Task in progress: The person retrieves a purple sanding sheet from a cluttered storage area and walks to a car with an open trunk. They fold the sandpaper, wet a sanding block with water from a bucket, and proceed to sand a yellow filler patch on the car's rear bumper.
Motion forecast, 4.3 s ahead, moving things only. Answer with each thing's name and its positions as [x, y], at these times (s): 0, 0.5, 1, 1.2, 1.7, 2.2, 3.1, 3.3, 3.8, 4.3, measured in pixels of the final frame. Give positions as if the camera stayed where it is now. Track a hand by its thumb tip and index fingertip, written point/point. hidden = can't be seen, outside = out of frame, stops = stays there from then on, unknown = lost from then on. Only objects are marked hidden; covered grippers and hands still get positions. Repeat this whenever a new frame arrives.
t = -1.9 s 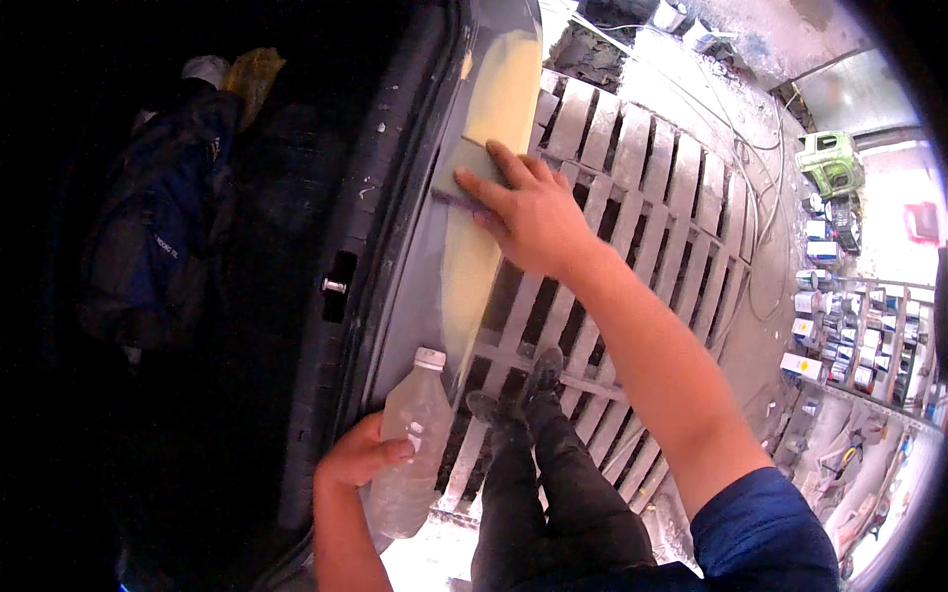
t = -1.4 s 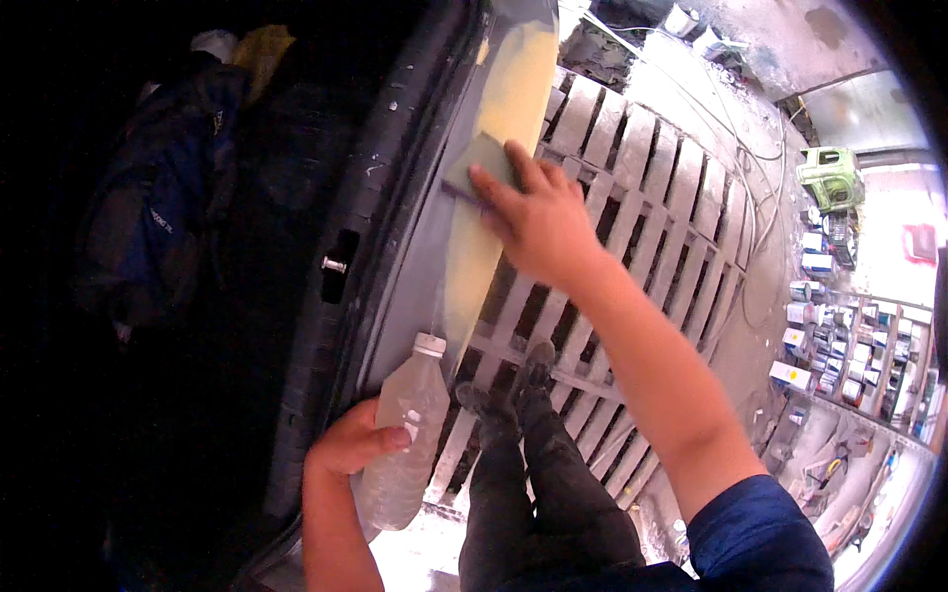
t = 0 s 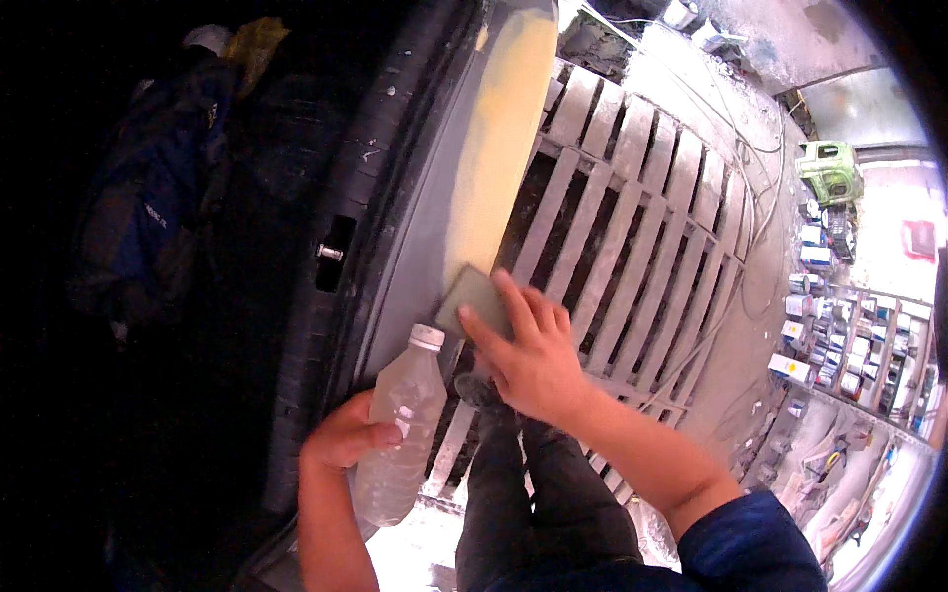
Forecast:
sanding block wrapped in sandpaper: [474, 305] [474, 279] [472, 217] [477, 322] [477, 332] [478, 285] [480, 240] [477, 331] [478, 329] [476, 309]
right hand: [489, 334]/[464, 294] [485, 321]/[466, 272] [480, 285]/[465, 233] [484, 352]/[464, 310] [488, 367]/[466, 332] [490, 335]/[472, 290] [484, 305]/[472, 259] [484, 360]/[469, 321] [479, 357]/[465, 319] [481, 345]/[464, 303]

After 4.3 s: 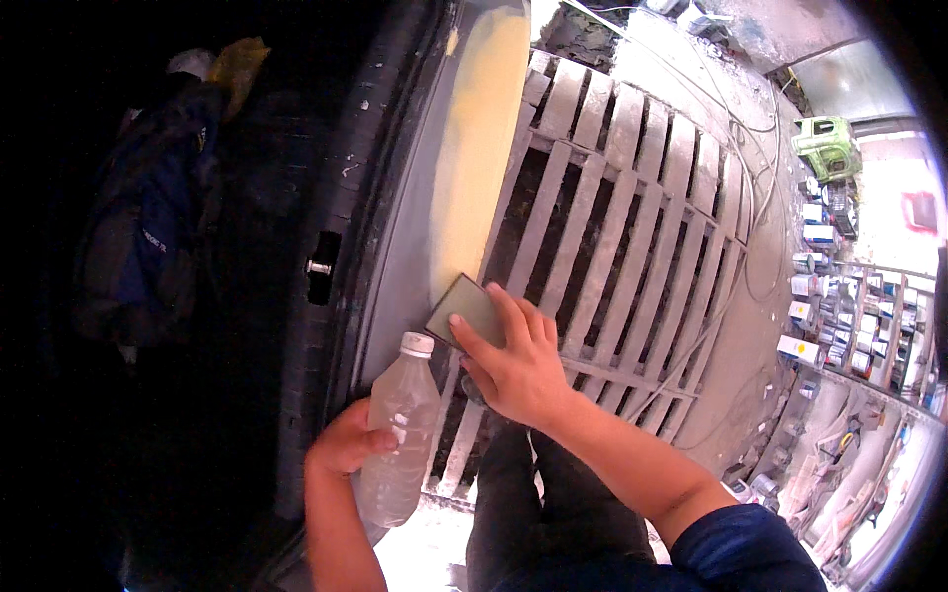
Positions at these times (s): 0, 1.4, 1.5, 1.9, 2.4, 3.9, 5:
sanding block wrapped in sandpaper: [465, 314] [468, 279] [465, 267] [466, 239] [463, 224] [462, 169] [459, 234]
clear plastic water bottle: [400, 431] [399, 427] [400, 420] [408, 385] [412, 380] [412, 377] [403, 407]
left hand: [393, 441]/[411, 408] [395, 435]/[403, 400] [398, 422]/[405, 391] [401, 382]/[412, 360] [406, 385]/[422, 360] [403, 380]/[420, 355] [388, 415]/[407, 383]
right hand: [473, 349]/[452, 310] [477, 312]/[455, 268] [480, 300]/[458, 255] [490, 274]/[457, 230] [488, 260]/[454, 216] [485, 223]/[456, 181] [473, 279]/[452, 235]

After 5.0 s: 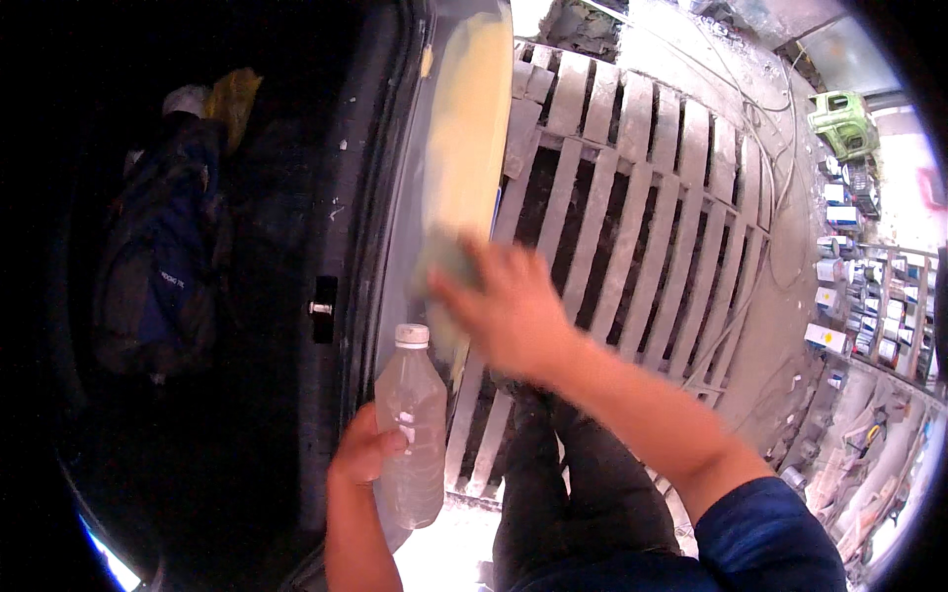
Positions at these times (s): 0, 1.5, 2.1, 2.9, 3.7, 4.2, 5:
sanding block wrapped in sandpaper: [449, 265] [467, 191] [453, 144] [449, 149] [458, 93] [450, 147] [462, 130]
clear plastic water bottle: [410, 429] [403, 424] [408, 408] stops
left hand: [394, 439]/[416, 405] [392, 434]/[414, 401] [398, 417]/[415, 385] [409, 421]/[425, 384] [410, 422]/[428, 380] [408, 423]/[427, 380] [402, 423]/[429, 385]
right hand: [468, 308]/[441, 267] [467, 243]/[458, 197] [467, 203]/[443, 165] [473, 188]/[444, 155] [474, 122]/[451, 92] [473, 186]/[446, 150] [471, 185]/[454, 141]

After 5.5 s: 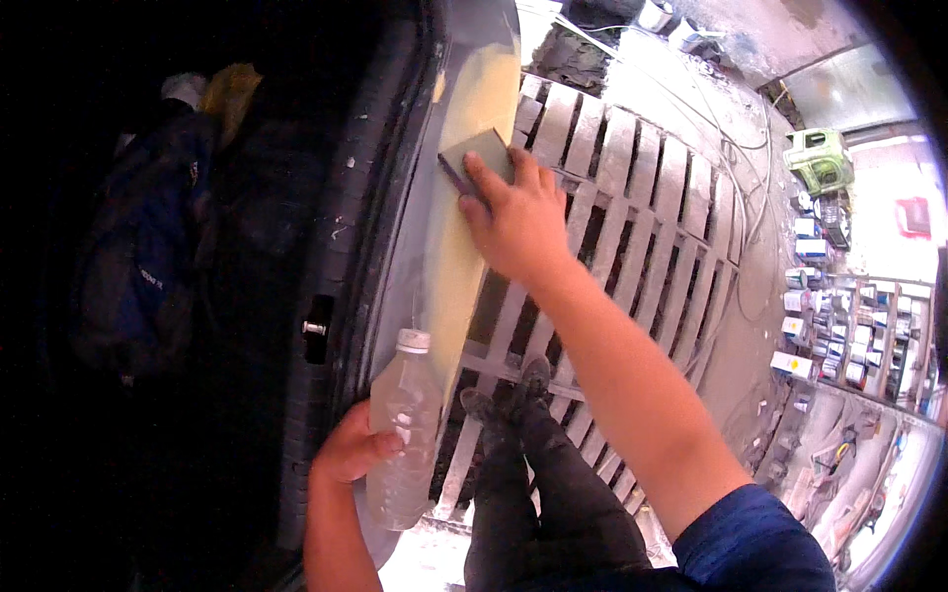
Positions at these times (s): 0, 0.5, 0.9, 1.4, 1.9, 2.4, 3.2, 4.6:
sanding block wrapped in sandpaper: [478, 166] [489, 177] [492, 189] [493, 186] [492, 170] [483, 156] [472, 200] [468, 113]
clear plastic water bottle: [403, 432] [400, 433] [398, 433] [395, 432] [399, 432] [402, 433] [416, 347] [429, 339]
left hand: [397, 441]/[411, 406] [392, 442]/[406, 408] [387, 444]/[406, 410] [383, 440]/[401, 409] [391, 440]/[410, 408] [400, 435]/[404, 407] [417, 337]/[419, 324] [433, 333]/[438, 314]
right hand: [473, 201]/[473, 158] [478, 224]/[480, 179] [486, 227]/[489, 182] [483, 226]/[490, 181] [482, 204]/[488, 162] [479, 196]/[478, 150] [491, 238]/[467, 195] [494, 155]/[466, 117]

